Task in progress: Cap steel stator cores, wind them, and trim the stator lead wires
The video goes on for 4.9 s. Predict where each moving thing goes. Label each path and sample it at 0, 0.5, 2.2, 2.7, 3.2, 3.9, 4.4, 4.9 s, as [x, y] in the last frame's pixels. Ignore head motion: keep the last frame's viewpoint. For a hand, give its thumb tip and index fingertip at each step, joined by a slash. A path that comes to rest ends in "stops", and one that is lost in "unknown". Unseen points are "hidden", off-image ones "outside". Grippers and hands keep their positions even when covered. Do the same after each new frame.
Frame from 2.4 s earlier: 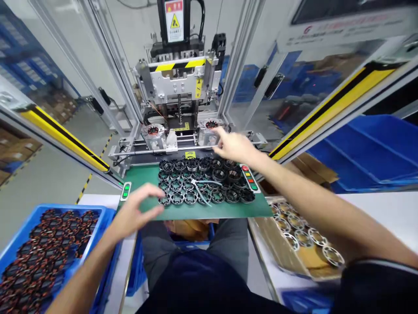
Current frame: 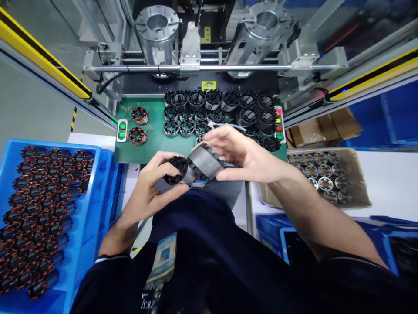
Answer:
steel stator core with black caps: [206, 161] [219, 163] outside [278, 0] [275, 4] [273, 5] [267, 14] [261, 22]
steel stator core with black caps: [178, 172] [193, 179] [174, 161] [177, 152] [176, 158] [177, 161] [168, 160] [171, 147]
left hand: [186, 187]/[179, 183] [205, 196]/[196, 190] [175, 160]/[167, 150] [168, 148]/[174, 137] [169, 152]/[176, 141] [168, 152]/[178, 142] [162, 156]/[167, 141] [160, 144]/[168, 125]
right hand: [215, 178]/[203, 144] [229, 183]/[207, 147] [274, 6]/outside unknown

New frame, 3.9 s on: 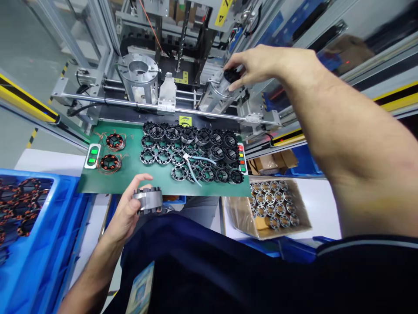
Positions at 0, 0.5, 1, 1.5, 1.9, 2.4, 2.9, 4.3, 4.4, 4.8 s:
steel stator core with black caps: [231, 76] [227, 80] [224, 83] stops
steel stator core with black caps: [148, 201] [138, 199] [135, 190] [106, 55] [136, 60] [137, 61] [139, 65] hidden hidden [134, 65]
left hand: [135, 201]/[151, 178] [129, 203]/[140, 176] [125, 198]/[141, 163] [119, 179]/[106, 175] [123, 172]/[104, 167] [121, 172]/[105, 167] [121, 172]/[106, 167] [124, 170]/[107, 165] [123, 168]/[106, 164] [125, 166]/[108, 167]

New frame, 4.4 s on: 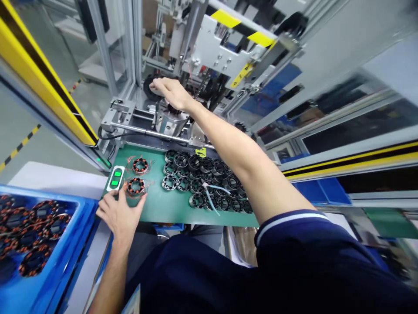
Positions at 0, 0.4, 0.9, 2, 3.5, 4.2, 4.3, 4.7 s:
copper-wound stator: [135, 188] [138, 191] [125, 212] [192, 286] [190, 262] [187, 272] [188, 274] [205, 295]
left hand: [144, 191]/[125, 184] [147, 188]/[127, 187] [139, 202]/[120, 195] [199, 297]/[194, 270] [192, 268]/[190, 255] [203, 293]/[193, 263] [204, 296]/[195, 267] outside/[200, 285]
right hand: [151, 71]/[151, 88] [231, 91]/[221, 104] [302, 129]/[273, 123] [232, 269]/[225, 262] [197, 286]/[200, 289] [189, 289]/[192, 290] [190, 285]/[193, 286] [209, 298]/[211, 289]

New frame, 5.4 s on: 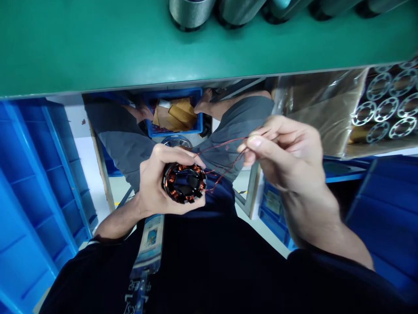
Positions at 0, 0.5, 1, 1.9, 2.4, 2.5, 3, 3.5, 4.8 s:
copper-wound stator: [184, 182] [180, 188] [177, 173] [182, 196] [199, 177] [195, 190] [201, 188] [199, 181] [127, 177]
left hand: [209, 197]/[195, 162] [209, 203]/[192, 167] [209, 189]/[185, 154] [210, 203]/[203, 178] unknown
right hand: [247, 154]/[251, 150] [212, 181]/[205, 178] [218, 192]/[203, 186] [206, 182]/[214, 191] [209, 188]/[226, 194] [208, 189]/[224, 197] [240, 198]/[231, 187] [223, 196]/[240, 186] [257, 154]/[279, 171]

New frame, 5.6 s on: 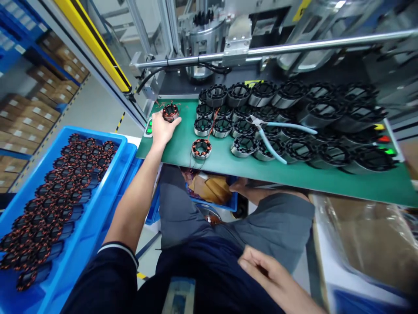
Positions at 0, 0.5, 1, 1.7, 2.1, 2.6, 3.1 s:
copper-wound stator: hidden hidden [213, 202] [214, 204] [221, 203] [226, 200] [228, 227]
right hand: [239, 256]/[251, 274] [254, 219]/[241, 210] [245, 241]/[233, 236] [244, 234]/[238, 222] [231, 240]/[238, 241] [241, 239]/[245, 240] [245, 222]/[247, 231]

